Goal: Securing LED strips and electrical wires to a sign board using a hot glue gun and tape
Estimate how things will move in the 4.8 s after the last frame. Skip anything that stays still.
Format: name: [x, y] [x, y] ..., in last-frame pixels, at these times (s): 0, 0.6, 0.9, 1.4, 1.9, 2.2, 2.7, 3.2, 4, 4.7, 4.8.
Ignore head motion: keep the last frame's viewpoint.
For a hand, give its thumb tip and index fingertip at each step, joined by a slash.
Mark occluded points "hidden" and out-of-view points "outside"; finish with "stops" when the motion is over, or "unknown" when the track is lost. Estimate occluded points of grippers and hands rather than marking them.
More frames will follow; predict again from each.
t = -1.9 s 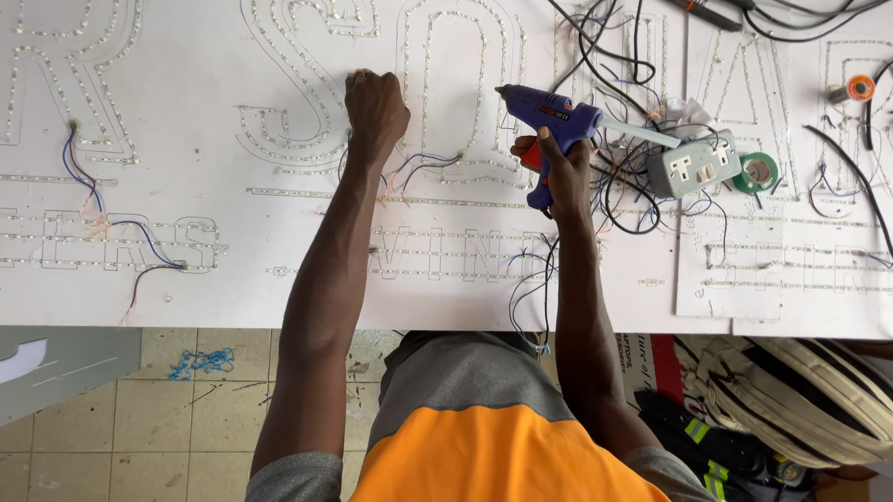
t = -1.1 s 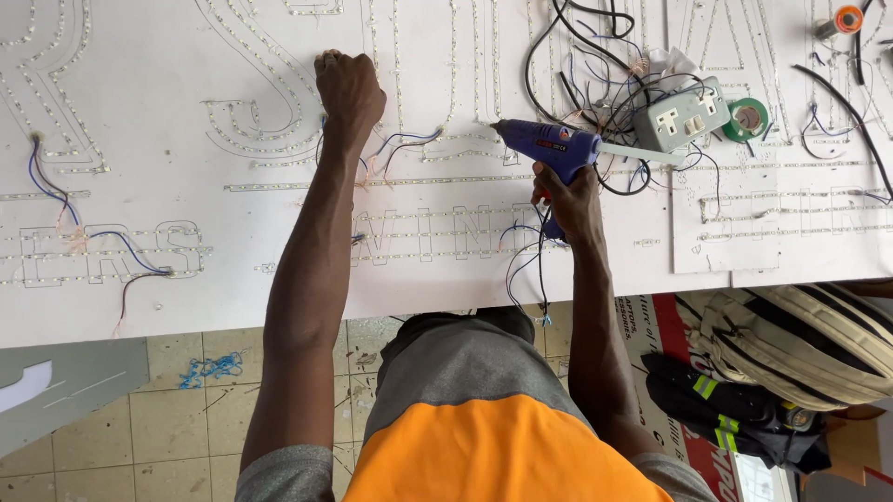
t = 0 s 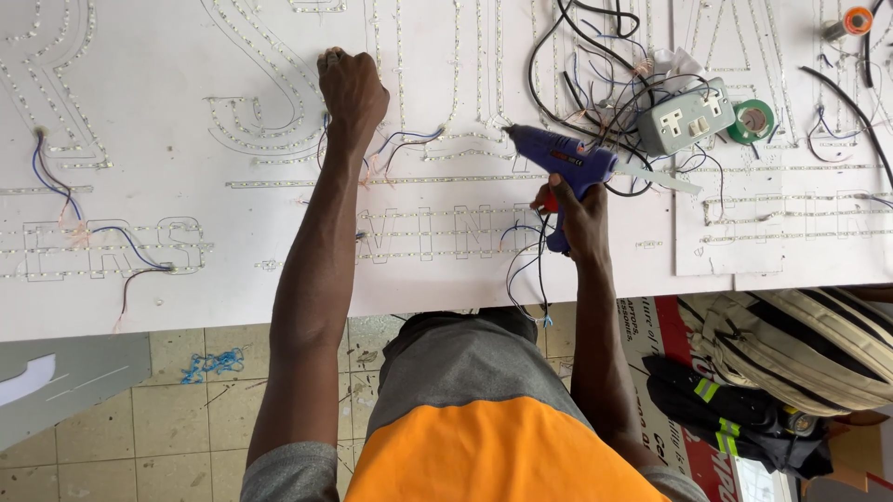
blue hot glue gun: [569, 160] [558, 168] [551, 174] [578, 188] [497, 179] [493, 172] [509, 170] [550, 155] [551, 154] [549, 168] [541, 172]
left hand: [365, 84]/[361, 71] [366, 83]/[360, 70] [358, 83]/[361, 86] [384, 75]/[352, 57] [395, 82]/[355, 59] [393, 78]/[358, 60] [387, 80]/[363, 66] [394, 85]/[365, 76] [403, 83]/[364, 71] [402, 87]/[361, 71] [410, 96]/[359, 70]
right hand: [552, 175]/[546, 170] [533, 185]/[534, 198] [532, 196]/[531, 208] [554, 204]/[546, 195] [479, 197]/[484, 193] [473, 196]/[481, 192] [486, 191]/[496, 209] [527, 172]/[528, 165] [533, 166]/[520, 176] [529, 186]/[519, 186] [523, 189]/[517, 183]

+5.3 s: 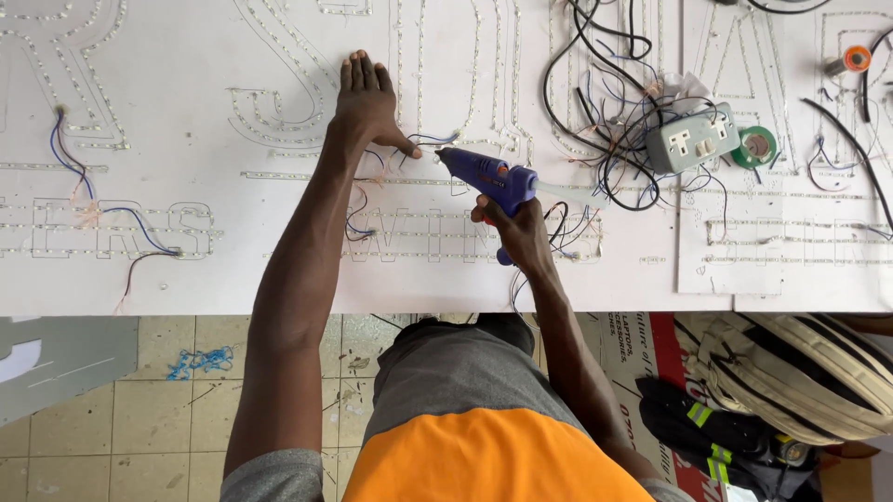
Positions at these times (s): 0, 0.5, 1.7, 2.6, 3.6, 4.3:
blue hot glue gun: [498, 180] [484, 174] [520, 200] [605, 193] [584, 205] [558, 194]
left hand: [421, 159]/[379, 60] [425, 135]/[380, 61] [403, 102]/[385, 83] [440, 132]/[440, 108] [438, 102]/[442, 99] [442, 105]/[444, 93]
right hand: [480, 198]/[477, 206] [465, 191]/[470, 200] [502, 219]/[496, 222] [584, 208]/[567, 208] [559, 216]/[567, 215] [541, 206]/[544, 199]

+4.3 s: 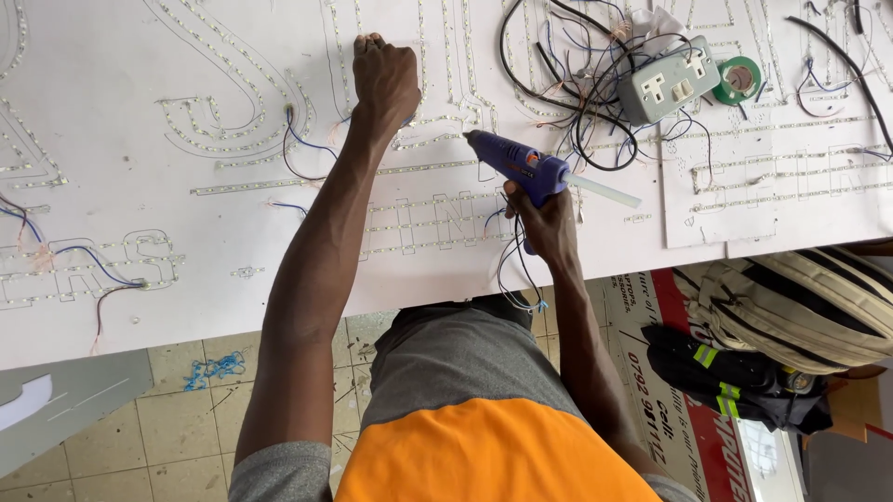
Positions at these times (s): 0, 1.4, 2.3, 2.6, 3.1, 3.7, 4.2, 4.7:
blue hot glue gun: [527, 169] [512, 174] [559, 145] [553, 138] [560, 116] [534, 24] [524, 22] [541, 36]
left hand: [398, 82]/[398, 69] [394, 80]/[399, 76] [391, 79]/[397, 79] [386, 75]/[393, 78] [385, 64]/[391, 59] [393, 69]/[395, 11] [395, 64]/[393, 13] [397, 51]/[399, 4]
right hand: [509, 185]/[515, 174] [495, 191]/[502, 185] [537, 161]/[537, 161] [532, 152]/[524, 160] [540, 140]/[532, 139] [523, 30]/[525, 32] [508, 40]/[511, 41] [520, 52]/[524, 60]

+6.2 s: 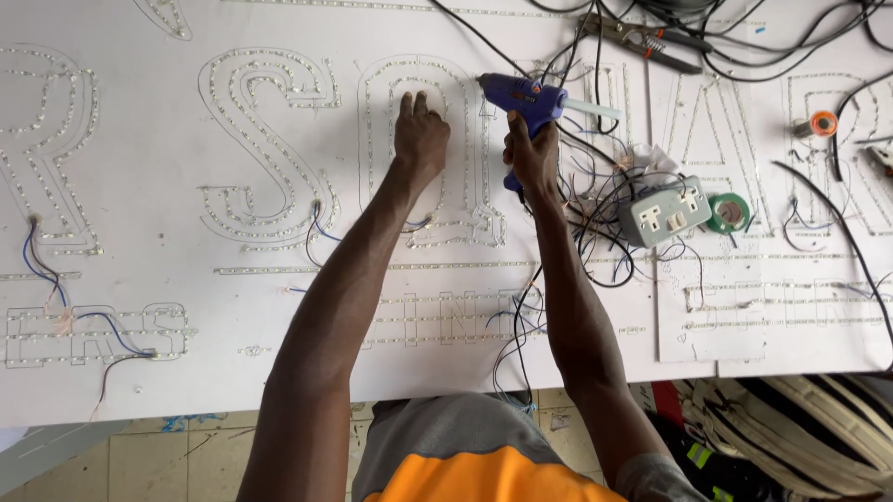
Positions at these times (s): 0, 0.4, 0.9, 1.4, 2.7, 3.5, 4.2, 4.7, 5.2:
blue hot glue gun: [527, 100] [541, 146] [538, 151] [517, 117] [610, 291] [552, 207] [511, 118] [503, 113] [523, 113]
left hand: [431, 150]/[433, 135] [419, 171]/[427, 108] [418, 163]/[428, 122] [422, 156]/[430, 135] [404, 232]/[382, 188] [370, 254]/[334, 198] [325, 223]/[292, 179] [319, 230]/[284, 186] [323, 233]/[296, 195]
right hand: [510, 113]/[506, 121] [522, 162]/[523, 161] [525, 166]/[519, 161] [500, 124]/[498, 121] [610, 308]/[598, 295] [557, 214]/[543, 210] [500, 122]/[492, 130] [487, 123]/[487, 122] [506, 131]/[506, 130]

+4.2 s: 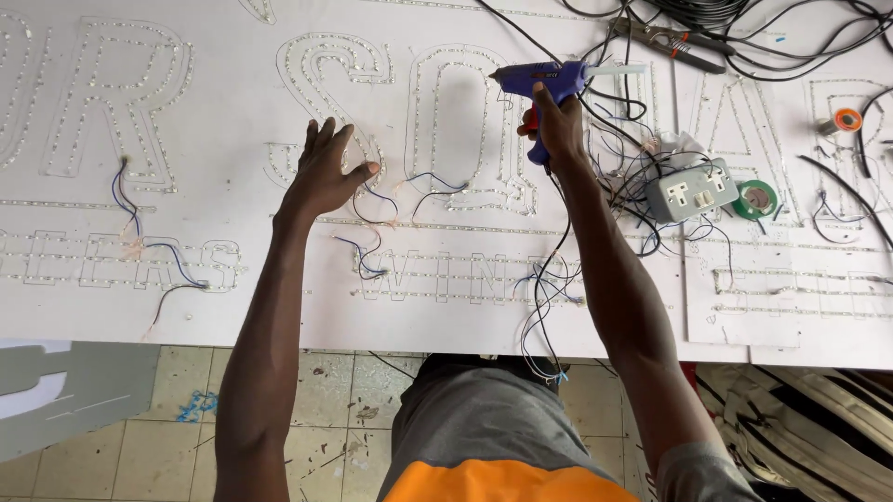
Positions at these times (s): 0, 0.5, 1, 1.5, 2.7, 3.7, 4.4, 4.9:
blue hot glue gun: [547, 82] [539, 83] [556, 84] [599, 139] [864, 171] outside [741, 249] [661, 245]
grey double socket box: [695, 191] [695, 191] [695, 191] [695, 191] [695, 191] [736, 212] [594, 215] [497, 215]
left hand: [374, 161]/[349, 126] [367, 170]/[340, 135] [369, 179]/[348, 147] [376, 173]/[356, 134] [648, 237]/[642, 209] [732, 252]/[717, 170] [612, 250]/[552, 204] [512, 261]/[466, 222]
right hand: [537, 83]/[528, 97] [525, 89]/[523, 93] [541, 99]/[540, 102] [592, 144]/[591, 150] [851, 192]/[827, 181] [870, 239]/[855, 225] [702, 271]/[701, 232] [631, 280]/[624, 241]

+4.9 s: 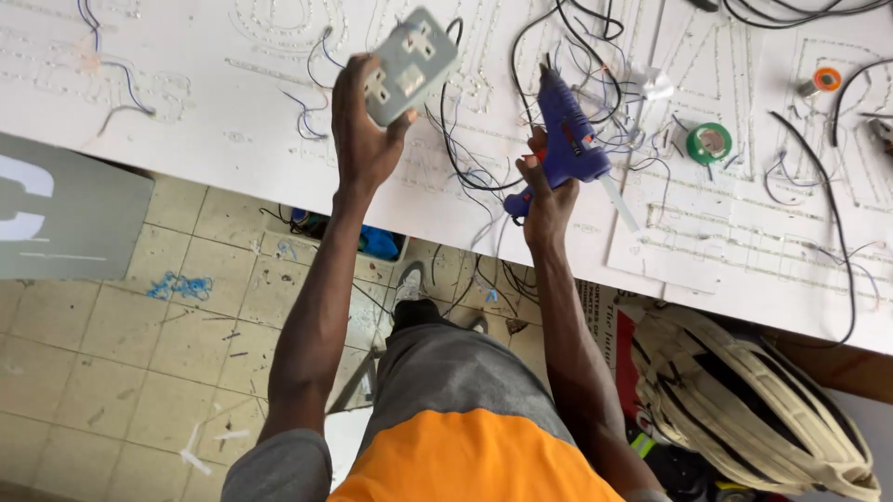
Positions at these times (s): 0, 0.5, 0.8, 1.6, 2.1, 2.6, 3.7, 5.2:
blue hot glue gun: [567, 137] [497, 75] [430, 15] [424, 40] [424, 40] [424, 40] [424, 40] hidden
grey double socket box: [407, 66] [404, 136] [406, 142] [395, 136] stops
thin blue and white wires: hidden [461, 179] [461, 179] [486, 188] [473, 179] [479, 165] [477, 192] [527, 246]
left hand: [412, 113]/[375, 65] [388, 160]/[379, 107] [384, 162]/[381, 110] [471, 199]/[477, 190] [445, 136]/[444, 144] [420, 127]/[425, 134] [426, 141]/[427, 145] [498, 263]/[492, 265]
right hand: [529, 163]/[541, 137] [463, 101]/[488, 74] [428, 63]/[449, 3] [500, 200]/[495, 195] [491, 194]/[486, 178] [503, 160]/[502, 155] [581, 144]/[572, 142] [579, 214]/[579, 212]

